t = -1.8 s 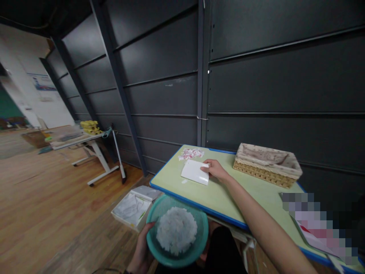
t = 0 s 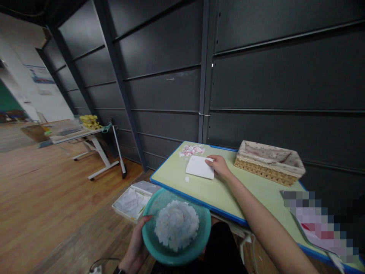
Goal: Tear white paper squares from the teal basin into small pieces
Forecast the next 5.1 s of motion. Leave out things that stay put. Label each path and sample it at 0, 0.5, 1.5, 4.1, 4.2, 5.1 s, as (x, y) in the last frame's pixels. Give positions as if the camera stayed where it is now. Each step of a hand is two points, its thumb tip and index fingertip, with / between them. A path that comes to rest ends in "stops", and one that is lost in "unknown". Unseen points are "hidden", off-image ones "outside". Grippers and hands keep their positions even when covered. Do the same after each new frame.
white rectangular card: (200, 167) (190, 187) (186, 184) (193, 155) (193, 155) (197, 161)
left hand: (154, 218)/(155, 218) (158, 217)/(162, 214) (155, 216)/(157, 214) unknown
right hand: (206, 162)/(204, 160) (194, 181)/(194, 178) (190, 177)/(189, 176) (197, 150)/(197, 149) (196, 151)/(196, 149) (203, 159)/(204, 159)

